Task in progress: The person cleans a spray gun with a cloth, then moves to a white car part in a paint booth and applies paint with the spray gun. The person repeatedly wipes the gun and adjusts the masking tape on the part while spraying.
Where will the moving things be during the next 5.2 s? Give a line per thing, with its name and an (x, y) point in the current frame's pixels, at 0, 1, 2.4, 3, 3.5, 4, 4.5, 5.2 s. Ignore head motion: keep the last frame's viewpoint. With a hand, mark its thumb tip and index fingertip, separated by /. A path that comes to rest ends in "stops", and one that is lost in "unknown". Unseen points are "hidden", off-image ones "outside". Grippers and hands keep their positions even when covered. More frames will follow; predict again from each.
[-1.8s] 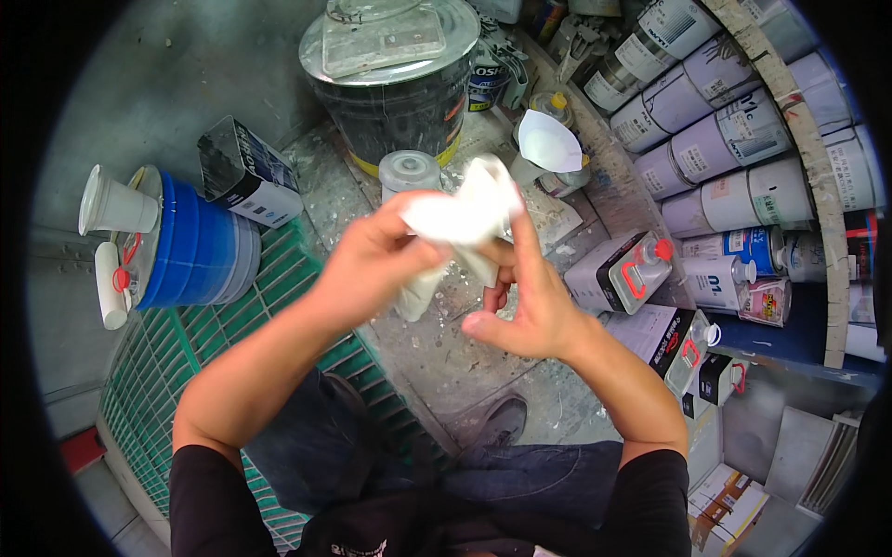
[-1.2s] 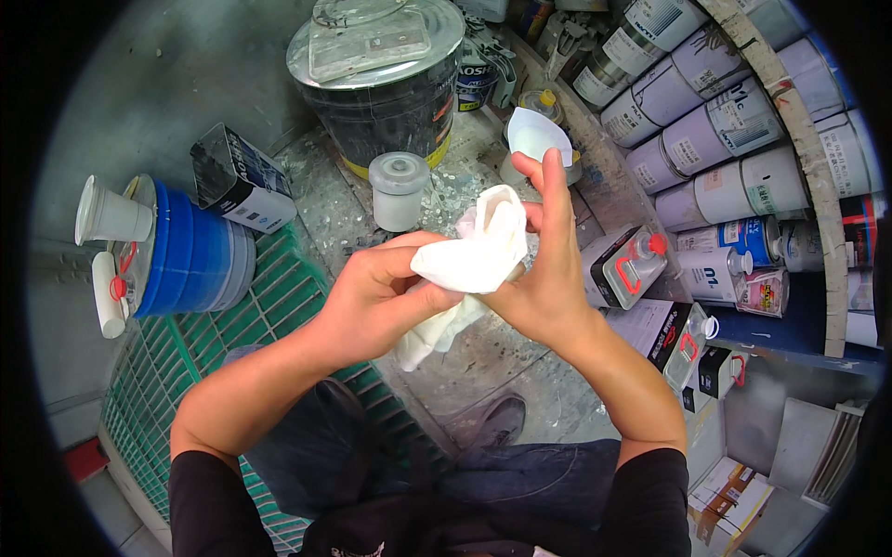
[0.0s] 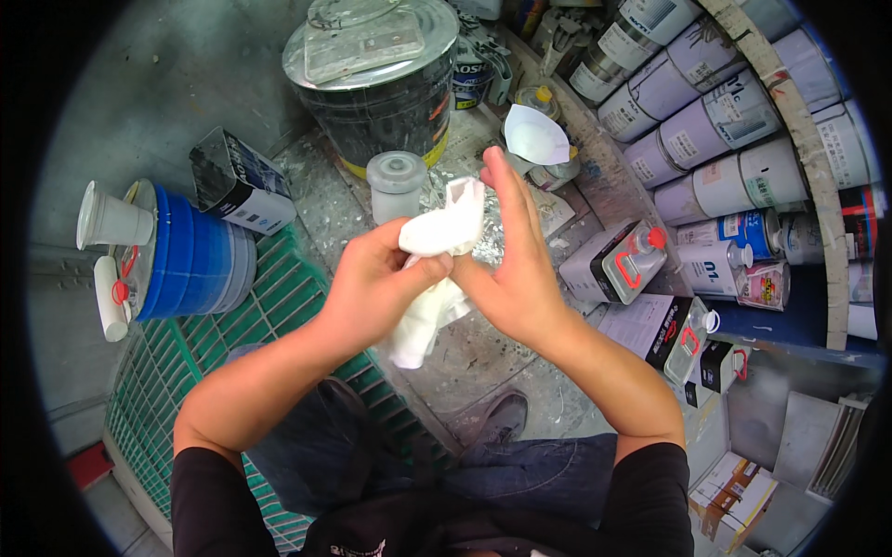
white wiping cloth: (439, 244) (399, 186) (433, 239) (531, 192) (535, 207) (548, 204) (506, 202) (472, 228)
spray gun with white paint cup: (396, 192) (396, 192) (396, 192) (396, 192) (398, 199) (420, 210) (382, 140) (333, 173)
left hand: (445, 256)/(450, 233) (393, 211)/(401, 177) (395, 202)/(434, 193) (388, 232)/(340, 206) (410, 215)/(375, 186) (390, 232)/(360, 176) (274, 181)/(284, 144) (273, 168)/(272, 125)
right hand: (453, 254)/(497, 151) (444, 330)/(448, 276) (541, 188)/(512, 172) (564, 167)/(549, 162) (560, 183)/(546, 185) (564, 193)/(558, 197) (513, 267)/(513, 231) (464, 270)/(477, 254)

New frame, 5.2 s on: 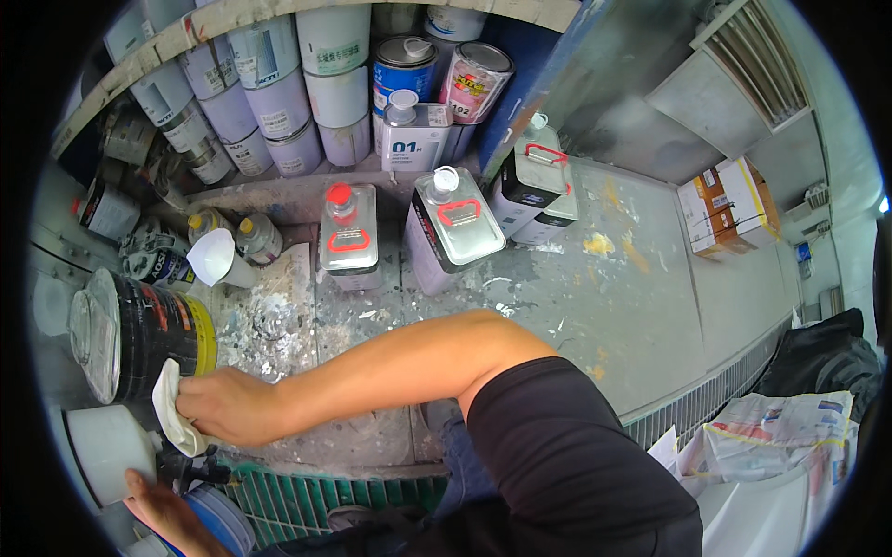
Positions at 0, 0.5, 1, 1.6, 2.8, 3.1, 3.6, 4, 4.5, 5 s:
white wiping cloth: (173, 408) (217, 397) (198, 435) (180, 407) (182, 419) (163, 450) (158, 434) (177, 393) (187, 438) (160, 441)
spray gun with white paint cup: (125, 454) (115, 460) (123, 469) (112, 466) (103, 481) (107, 482) (111, 484) (112, 484) (115, 478) (114, 475)
left hand: (123, 470)/(112, 448) (133, 495)/(100, 456) (148, 520)/(104, 468) (134, 508)/(96, 462) unknown
right hand: (197, 427)/(190, 414) (197, 363)/(193, 367) (183, 428)/(180, 427) (180, 413)/(170, 399) (182, 414)/(165, 400) (172, 466)/(151, 443) (184, 434)/(163, 425) (167, 379)/(165, 374) (172, 429)/(170, 429) (187, 435)/(162, 420)

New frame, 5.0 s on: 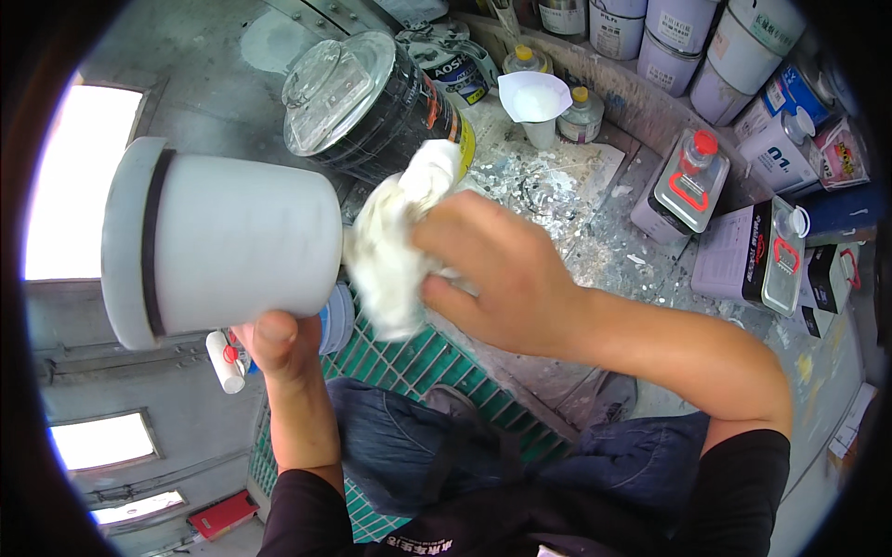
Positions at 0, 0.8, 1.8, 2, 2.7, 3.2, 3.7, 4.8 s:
white wiping cloth: (394, 244) (468, 229) (467, 210) (472, 229) (548, 188) (452, 232) (434, 315) (501, 286)
spray gun with white paint cup: (268, 241) (301, 221) (301, 216) (318, 205) (331, 189) (267, 214) hidden (243, 232)
left hand: (268, 320)/(239, 213) (297, 286)/(263, 207) (317, 271)/(282, 201) (343, 238)/(309, 192) (348, 212)/(321, 178) (213, 253)/(244, 180) unknown
right hand: (443, 261)/(425, 223) (467, 205)/(460, 190) (445, 243)/(439, 211) (460, 209)/(452, 194) (538, 149)/(528, 145) (442, 235)/(423, 221) (395, 297)/(385, 272) (474, 245)/(470, 255)

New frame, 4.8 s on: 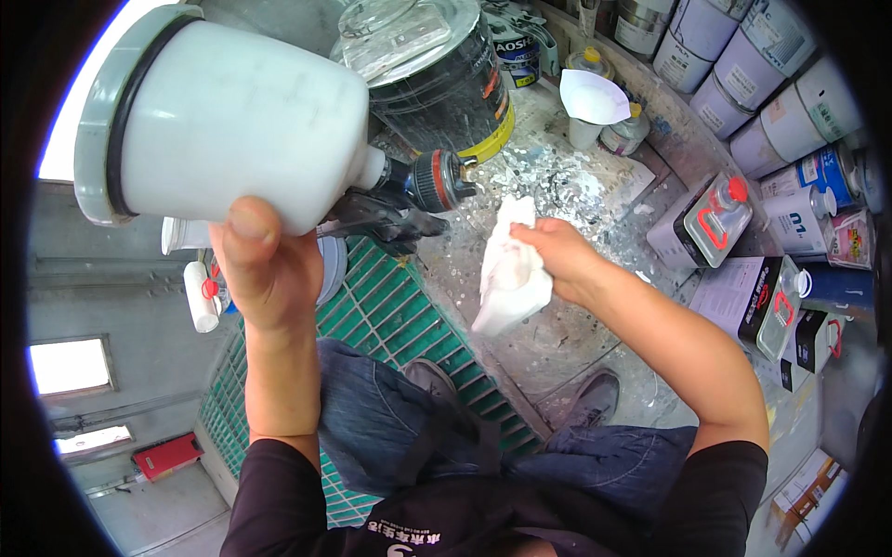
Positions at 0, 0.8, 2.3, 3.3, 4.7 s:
white wiping cloth: (510, 272) (458, 158) (166, 249) stops
spray gun with white paint cup: (286, 139) (269, 279) hidden hidden hidden
left hand: (228, 216)/(247, 123) (302, 334)/(264, 261) unknown
right hand: (508, 224)/(499, 233) (405, 130)/(397, 115) (50, 363)/(64, 356) unknown

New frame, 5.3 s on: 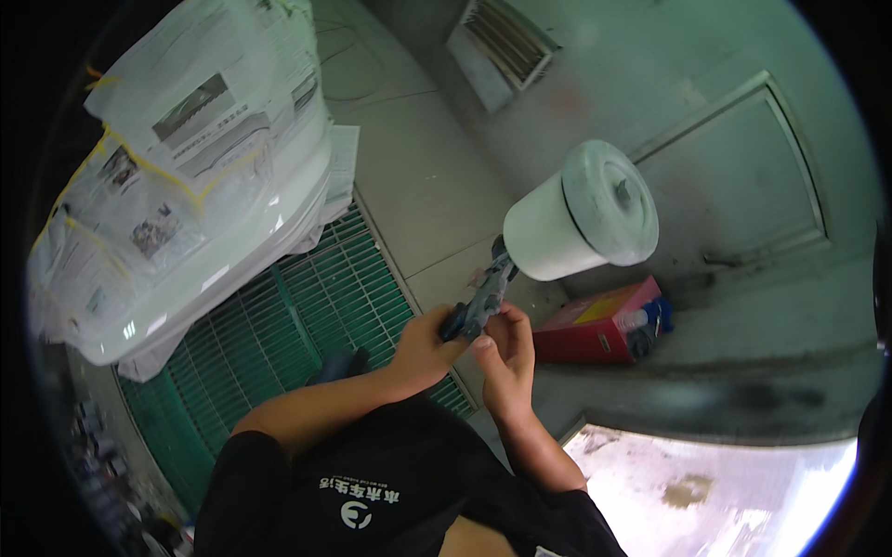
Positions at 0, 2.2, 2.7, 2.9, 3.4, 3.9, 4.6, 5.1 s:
spray gun with white paint cup: (544, 240) (430, 146) (417, 157) (411, 158) (407, 157) (403, 162) stops
right hand: (472, 341)/(493, 305) (425, 175)/(424, 175) (415, 183)/(418, 189) (411, 184)/(415, 189) (406, 185)/(408, 183) (408, 188)/(414, 195) stops

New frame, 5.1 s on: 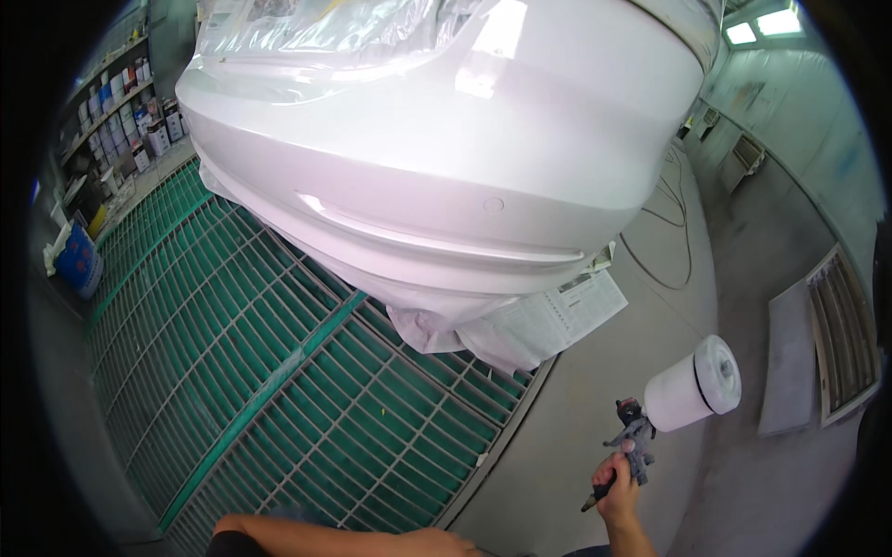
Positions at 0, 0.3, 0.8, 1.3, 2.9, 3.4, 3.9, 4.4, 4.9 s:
spray gun with white paint cup: (665, 404) (666, 410) (672, 415) (676, 426) (719, 380) stops
left hand: outside outside/(477, 556) outside/(478, 543) (444, 506)/(453, 486) (456, 50)/(410, 22) (460, 53)/(414, 15) (457, 55)/(414, 23) (455, 34)/(404, 5) (460, 27)/(413, 1)
right hand: (619, 454)/(613, 471) (617, 464)/(615, 464) (621, 467)/(619, 468) (626, 476)/(619, 489) (666, 414)/(655, 431) stops

